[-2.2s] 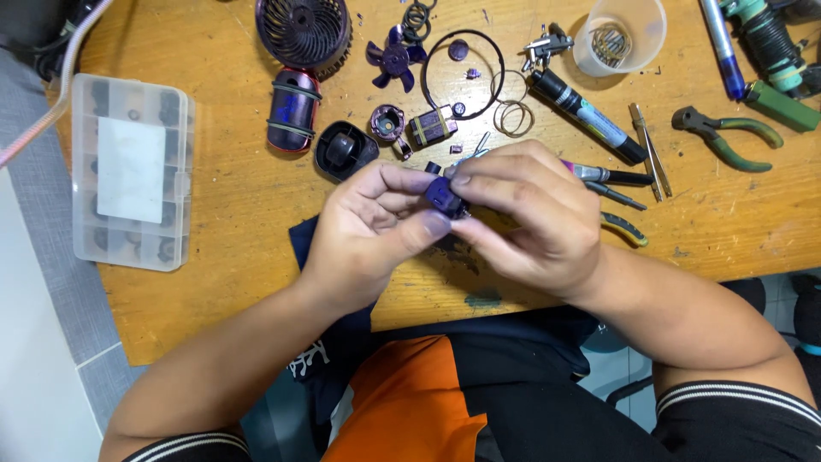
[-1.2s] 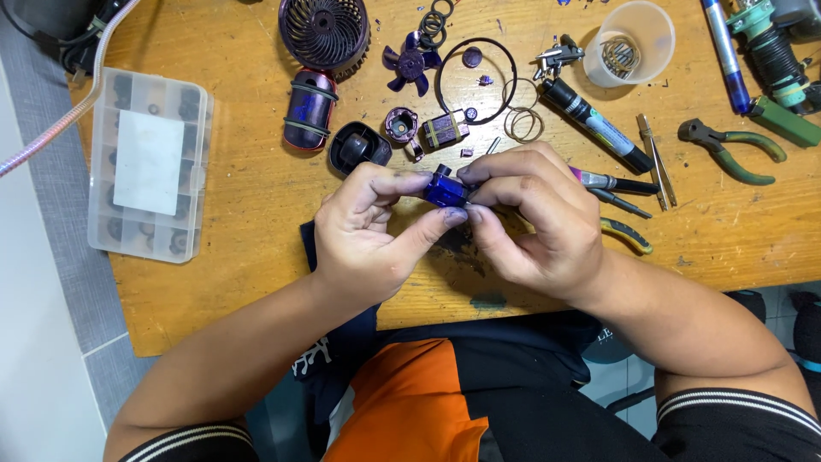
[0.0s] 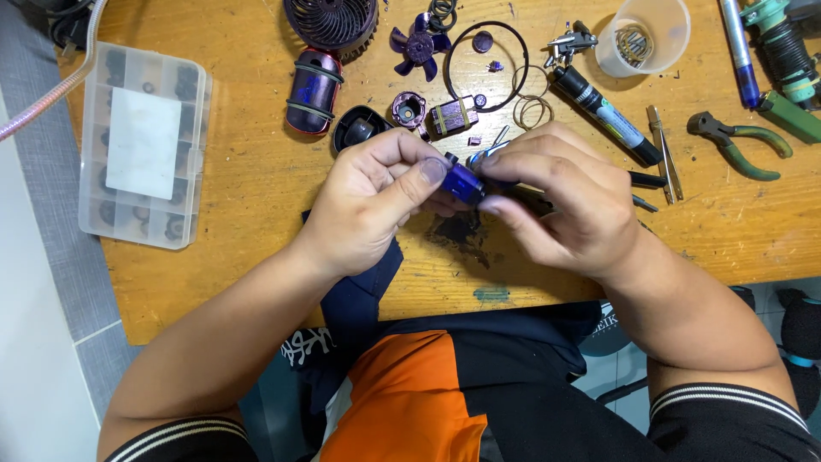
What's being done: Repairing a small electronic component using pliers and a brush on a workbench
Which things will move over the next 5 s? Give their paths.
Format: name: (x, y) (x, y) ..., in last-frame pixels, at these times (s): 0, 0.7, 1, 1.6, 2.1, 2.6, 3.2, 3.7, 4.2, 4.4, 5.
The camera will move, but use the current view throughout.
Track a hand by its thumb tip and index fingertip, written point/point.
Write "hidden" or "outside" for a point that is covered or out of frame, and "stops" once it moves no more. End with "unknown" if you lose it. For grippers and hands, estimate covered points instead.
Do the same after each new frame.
blue motor casing: (462, 184) (489, 212) (461, 189) (442, 190) (444, 201) (448, 206) (440, 207) (450, 183) stops
small black motor end cap: (478, 196) (504, 220) (500, 216) (487, 206) stops
small motor rotor with metal shaft: hidden hidden hidden hidden hidden (455, 218) (490, 203) (483, 218) (467, 190) (455, 180) (454, 177)
long-nose pliers with yellow and dark green handles: (629, 226) (629, 226) (629, 226) (579, 214) (718, 155) (719, 170) stops
black-handled brush with purple bristles: (641, 180) (641, 180) (641, 180) (641, 180) (641, 180) (641, 180) (641, 180) (641, 180) (609, 180) (550, 115) (635, 79)
blue hexagonal metal block with holes: (484, 158) (484, 158) (484, 158) (484, 158) (484, 158) (484, 158) (484, 158) (484, 158) (484, 158) (484, 158) (611, 148)
left hand: (439, 171)/(447, 170) (479, 218)/(469, 206) (454, 198)/(446, 187) (446, 200)/(460, 181) (447, 223)/(454, 193) (447, 227)/(458, 197) (452, 229)/(445, 198) (469, 221)/(469, 219) (449, 194)/(446, 201) (438, 186)/(435, 193) (442, 180)/(438, 183)
right hand: (478, 202)/(485, 168) (487, 230)/(508, 204) (494, 227)/(509, 204) (573, 238)/(582, 200) (712, 184)/(732, 145) (480, 212)/(490, 199) (521, 207)/(526, 208) (545, 210)/(542, 197) (618, 182)/(623, 166) (542, 171)/(532, 141) (591, 165)/(618, 107)

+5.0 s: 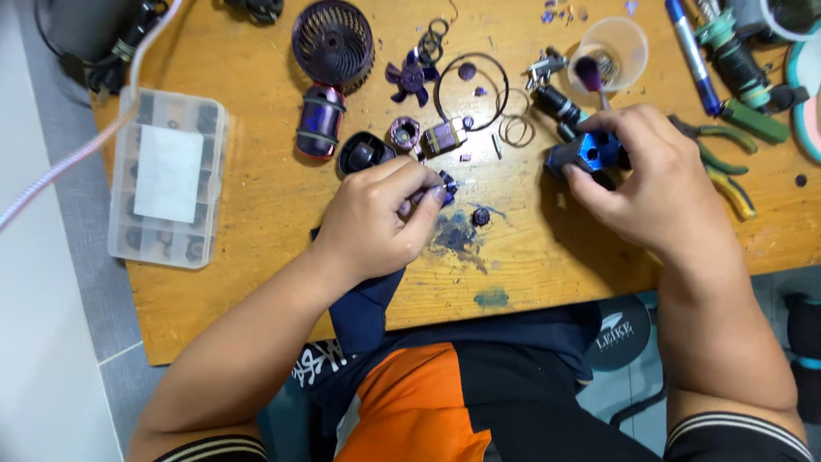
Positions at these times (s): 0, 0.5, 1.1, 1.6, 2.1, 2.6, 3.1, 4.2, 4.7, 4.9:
small motor rotor with metal shaft: (448, 187) (441, 174) (439, 165) (435, 160) (442, 168) (443, 171) (437, 171) (455, 189) (441, 174) (443, 176)
black-handled brush with purple bristles: (600, 95) (502, 201) (516, 188) (525, 173) (533, 168) (530, 175) (538, 178) (507, 179) (532, 168) (507, 200)
blue hexagonal metal block with holes: (584, 154) (600, 140) stops
left hand: (437, 191)/(434, 194) (424, 169)/(430, 175) (420, 162)/(427, 170) (421, 163)/(426, 171) (426, 169)/(433, 177) (429, 174)/(435, 182) (423, 173)/(428, 181) (443, 190)/(451, 190) (449, 187)/(454, 161) (445, 181)/(453, 157)
right hand: (572, 172)/(590, 120) (475, 224)/(471, 191) (504, 194)/(488, 170) (512, 185)/(496, 162) (514, 178)/(496, 163) (512, 189)/(496, 175) (526, 194)/(509, 178) (478, 196)/(480, 188) (507, 184)/(499, 168) (495, 217)/(481, 197)

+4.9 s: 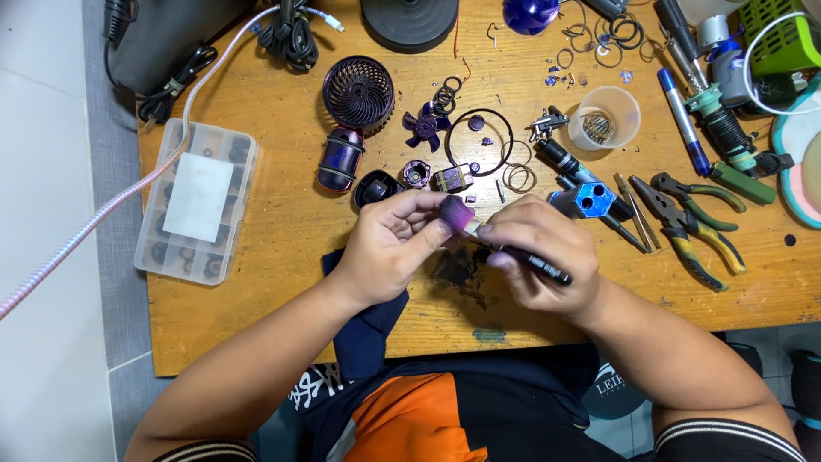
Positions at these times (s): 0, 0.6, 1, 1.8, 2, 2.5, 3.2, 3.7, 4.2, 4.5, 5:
black-handled brush with purple bristles: (504, 245) (529, 237) (524, 239) hidden hidden hidden (515, 225) (526, 228) (526, 226) (531, 222) (542, 216)
left hand: (449, 223)/(458, 202) (451, 233)/(456, 213) (456, 240)/(462, 224) (447, 232)/(453, 213) (446, 229)/(453, 211) (440, 220)/(451, 200) (442, 212)/(458, 203) (444, 226)/(449, 230) (447, 230)/(451, 238) (443, 229)/(454, 238) (442, 224)/(450, 233)
right hand: (493, 260)/(482, 240) (514, 243)/(504, 231) (515, 248)/(504, 232) unknown

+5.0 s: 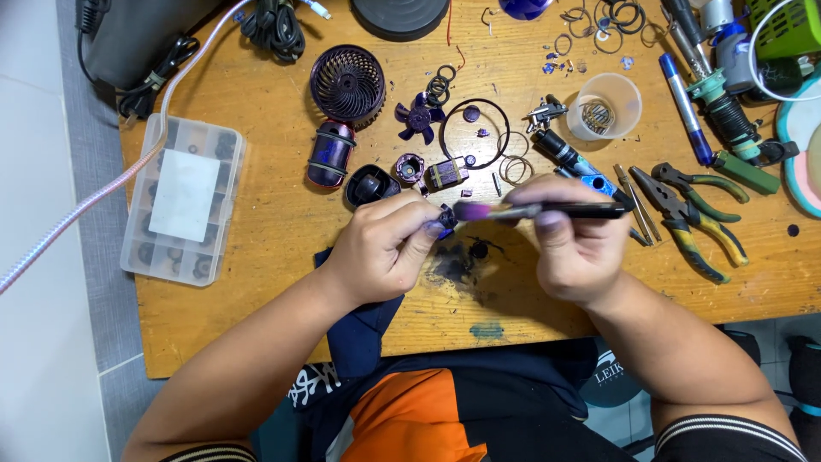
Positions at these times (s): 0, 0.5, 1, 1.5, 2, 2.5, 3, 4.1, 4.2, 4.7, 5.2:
small motor rotor with metal shaft: (448, 218) (447, 219) (444, 219) (446, 218) (446, 218) (446, 214) (445, 221) (452, 229) (458, 233) (456, 230) (449, 227)
black-handled brush with purple bristles: (539, 210) (538, 219) (528, 222) (504, 241) (514, 237) (492, 251) (509, 239) (531, 222) (549, 212) (550, 211) (530, 223)
right hand: (544, 216)/(512, 211) (525, 230)/(499, 219) (511, 234)/(495, 223) (499, 247)/(482, 234) (509, 243)/(493, 232) (494, 252)/(480, 241) (504, 241)/(487, 232) (529, 217)/(509, 221) (543, 211)/(516, 214) (546, 213)/(519, 213) (529, 221)/(506, 220)

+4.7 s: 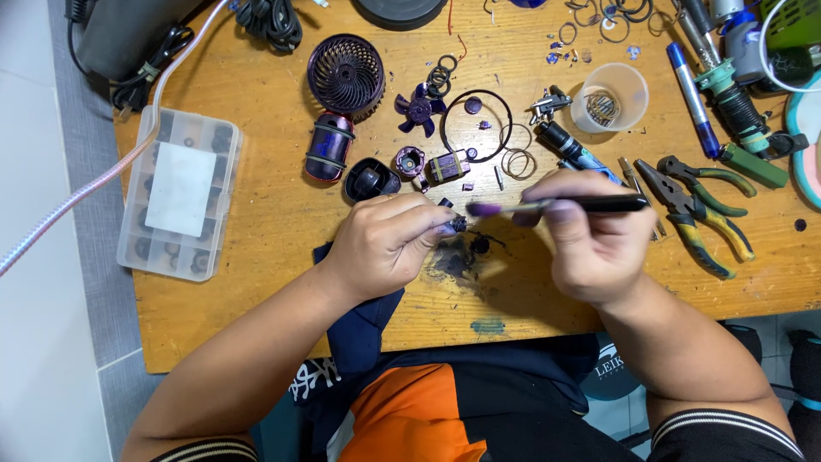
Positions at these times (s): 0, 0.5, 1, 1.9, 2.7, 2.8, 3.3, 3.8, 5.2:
small motor rotor with metal shaft: (458, 225) (450, 222) (451, 219) (449, 218) (449, 218) (455, 215) (451, 214) (450, 218) (444, 206)
black-handled brush with purple bristles: (554, 205) (533, 218) (517, 232) (522, 230) (521, 223) (550, 204) (531, 226) (522, 225) (510, 232)
left hand: (442, 223)/(452, 225) (440, 221)/(448, 226) (440, 216)/(446, 222) (438, 215)/(447, 217) (442, 216)/(449, 217) (443, 217)/(449, 218) (437, 214)/(446, 215) (438, 215)/(446, 221) (431, 208)/(444, 208)
right hand: (551, 207)/(522, 207) (533, 215)/(509, 215) (511, 229)/(496, 228) (521, 229)/(506, 222) (520, 218)/(504, 214) (540, 206)/(516, 203) (524, 225)/(506, 225) (518, 221)/(503, 217) (510, 235)/(495, 221)

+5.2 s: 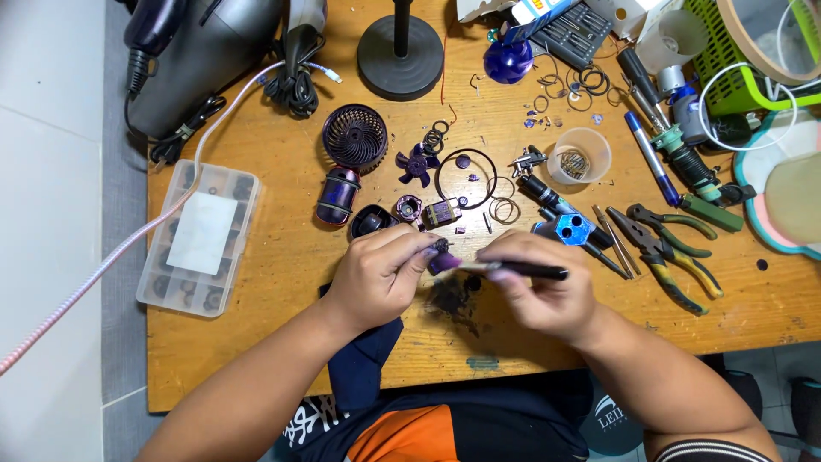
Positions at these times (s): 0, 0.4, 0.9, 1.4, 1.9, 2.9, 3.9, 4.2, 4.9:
black-handled brush with purple bristles: (498, 267) (525, 248) (514, 254) (498, 263) (505, 271) (496, 270) (479, 270) (478, 272) (489, 273)
left hand: (429, 247)/(440, 247) (433, 246)/(446, 239) (435, 249)/(446, 246) (432, 242)/(438, 241) (430, 241)/(435, 244) (426, 240)/(434, 249) (422, 236)/(430, 249) (422, 237)/(429, 252) (418, 233)/(423, 260)
right hand: (498, 269)/(484, 258) (517, 254)/(501, 243) (505, 258)/(496, 244) (491, 271)/(479, 250) (489, 282)/(476, 265) (482, 279)/(476, 265) (472, 277)/(466, 262) (471, 283)/(464, 264) (476, 284)/(471, 263)

